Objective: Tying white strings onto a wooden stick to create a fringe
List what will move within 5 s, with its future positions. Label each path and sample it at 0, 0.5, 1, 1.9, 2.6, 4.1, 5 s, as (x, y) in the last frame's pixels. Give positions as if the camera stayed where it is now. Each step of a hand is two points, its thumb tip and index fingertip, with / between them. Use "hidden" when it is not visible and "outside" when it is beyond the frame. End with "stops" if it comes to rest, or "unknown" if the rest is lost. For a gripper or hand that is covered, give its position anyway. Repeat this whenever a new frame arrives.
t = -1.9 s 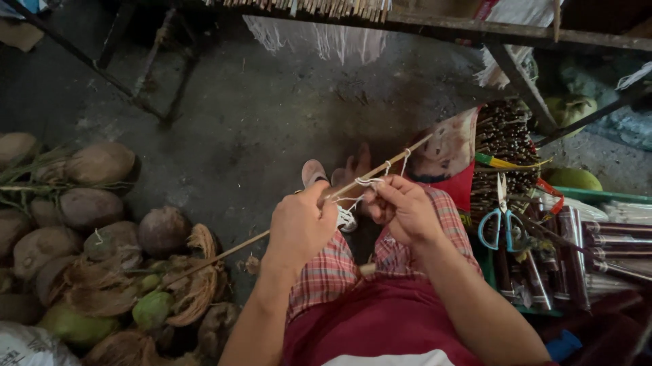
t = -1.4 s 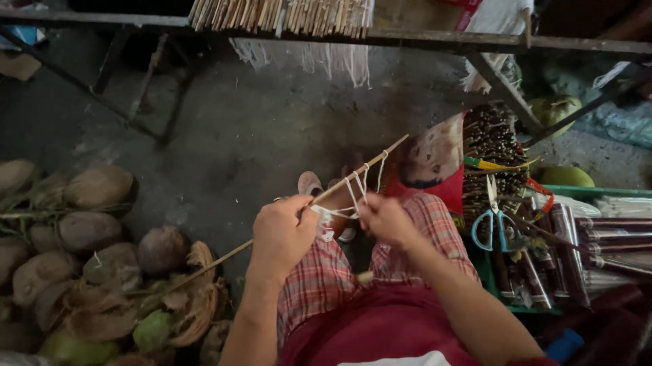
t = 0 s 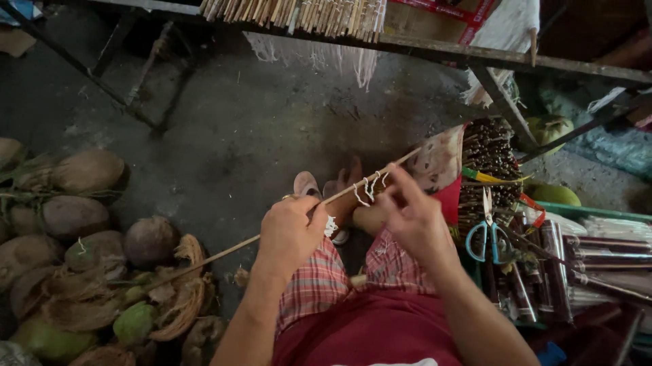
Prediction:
thin wooden stick: (295, 217) (419, 240) (448, 206) (343, 209) (349, 212) (339, 219) (338, 219)
bundle of white strings: (329, 225) hidden hidden (327, 242) (333, 234) (329, 237) (331, 239)
left hand: (326, 209)/(322, 211) (488, 254)/(498, 267) (501, 239)/(497, 244) (325, 225)/(306, 252) (328, 229)/(305, 252) (323, 234)/(299, 258) (319, 235)/(296, 260)

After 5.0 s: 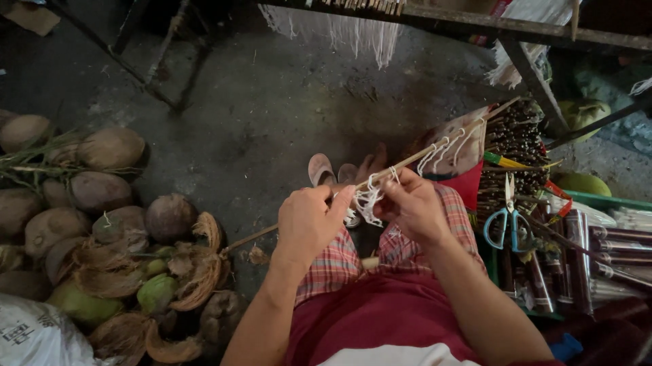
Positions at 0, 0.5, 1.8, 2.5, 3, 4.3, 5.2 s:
thin wooden stick: (373, 179) (370, 174) (367, 169) (369, 173) (363, 174) (355, 187) (356, 184)
bundle of white strings: (364, 201) (362, 197) (357, 191) (359, 197) (357, 198) (348, 210) (353, 197)
left hand: (353, 195)/(328, 220) (360, 191)/(325, 212) (343, 188)/(330, 210) (356, 188)/(333, 210) (356, 187)/(332, 209) (341, 205)/(325, 219) (358, 189)/(330, 209)
right hand: (385, 180)/(384, 183) (393, 194)/(394, 189) (369, 190)/(367, 192) (364, 198)/(369, 184) (370, 190)/(370, 186) (396, 176)/(392, 178) (372, 185)/(370, 183)

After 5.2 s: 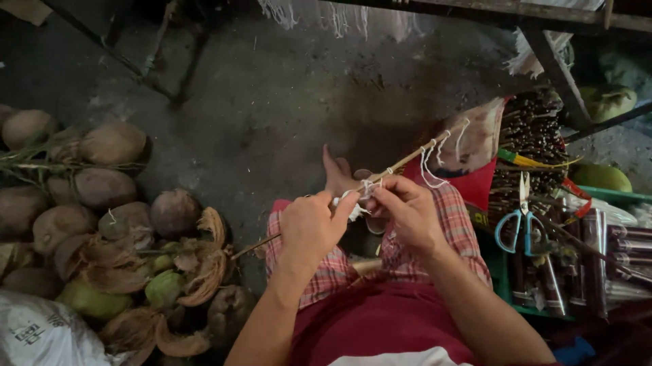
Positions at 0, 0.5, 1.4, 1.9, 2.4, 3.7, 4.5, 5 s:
thin wooden stick: (359, 190) (359, 190) (347, 179) (336, 177) (336, 188) (353, 195) (347, 190) (352, 195)
bundle of white strings: (356, 203) (359, 210) (341, 208) (330, 215) (334, 213) (346, 214) (349, 204) (345, 211)
left hand: (360, 197)/(331, 216) (362, 201)/(330, 219) (334, 194)/(315, 212) (326, 193)/(304, 216) (327, 203)/(307, 221) (342, 206)/(316, 227) (342, 204)/(317, 226) (348, 206)/(323, 225)
right hand: (375, 190)/(374, 188) (388, 188)/(380, 190) (365, 210)/(369, 202) (357, 229)/(354, 218) (380, 174)/(378, 180) (350, 209)/(351, 204) (373, 184)/(369, 191) (351, 209)/(354, 203)

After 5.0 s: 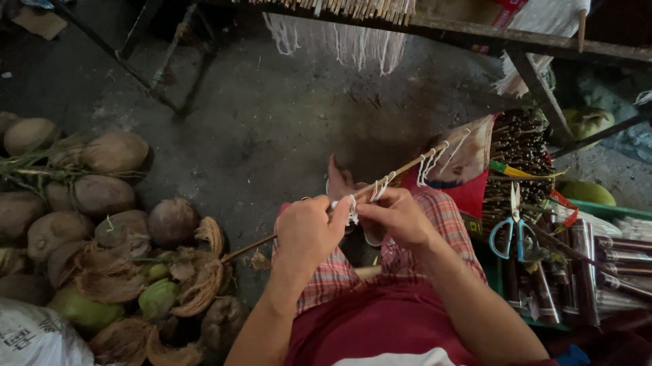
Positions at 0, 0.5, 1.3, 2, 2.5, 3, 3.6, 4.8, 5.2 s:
right hand: (355, 209)/(357, 203) (361, 201)/(362, 194) (364, 202)/(365, 203) (358, 209)/(359, 210) (378, 187)/(376, 189) (361, 202)/(362, 202) (369, 192)/(367, 194) (366, 196)/(366, 196) (363, 195)/(362, 202)

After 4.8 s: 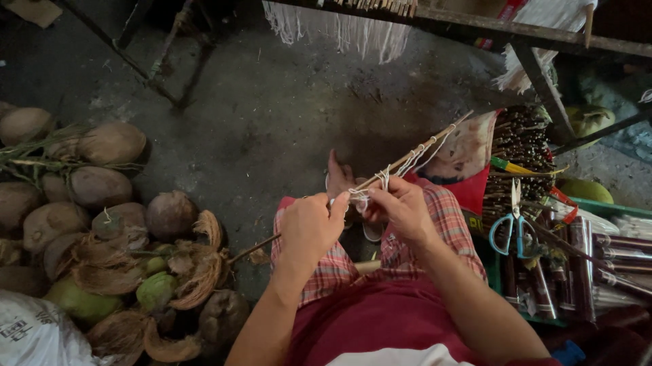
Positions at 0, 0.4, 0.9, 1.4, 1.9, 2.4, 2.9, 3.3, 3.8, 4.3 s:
bundle of white strings: (354, 201) (353, 210) (327, 206) (341, 215) stops
left hand: (349, 199)/(329, 217) (353, 199)/(326, 217) (332, 207)/(321, 210) (342, 202)/(322, 205) stops
right hand: (368, 191)/(368, 192) (366, 190)/(364, 197) (381, 187)/(378, 180) (395, 174)/(389, 181) (384, 184)/(381, 185) (384, 183)/(377, 187) (379, 188)/(378, 192) (387, 181)/(383, 193) (380, 186)/(381, 190) (388, 180)/(387, 184)

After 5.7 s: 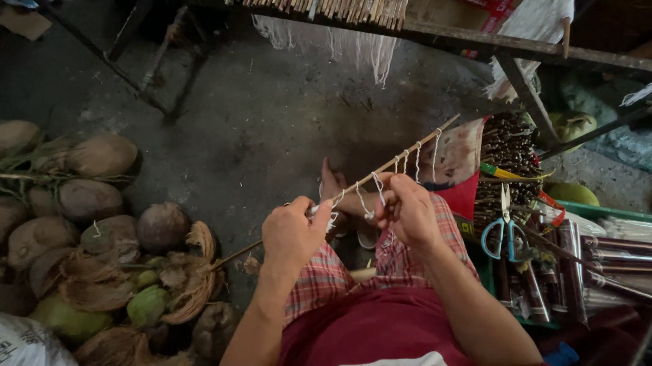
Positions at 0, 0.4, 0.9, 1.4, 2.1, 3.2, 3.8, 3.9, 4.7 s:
thin wooden stick: (336, 196) (336, 198) (338, 197) (338, 199) (348, 203) (331, 176) (318, 191) (317, 195) (322, 196)
bundle of white strings: (330, 220) (331, 224) (332, 220) (332, 225) (332, 222) (319, 216) (315, 218) (317, 220) (326, 220)
left hand: (333, 207)/(314, 213) (333, 207)/(315, 213) (333, 207)/(314, 214) (333, 209)/(314, 213) (341, 214)/(321, 214) (323, 193)/(302, 201) (314, 202)/(296, 215) (312, 202)/(291, 228) (317, 205)/(309, 202)
right hand: (391, 178)/(379, 182) (391, 178)/(384, 183) (395, 179)/(389, 182) (384, 187)/(376, 188) (391, 194)/(382, 204) (393, 207)/(391, 216) (424, 155)/(443, 121) (422, 157)/(438, 121) (402, 181)/(396, 176)

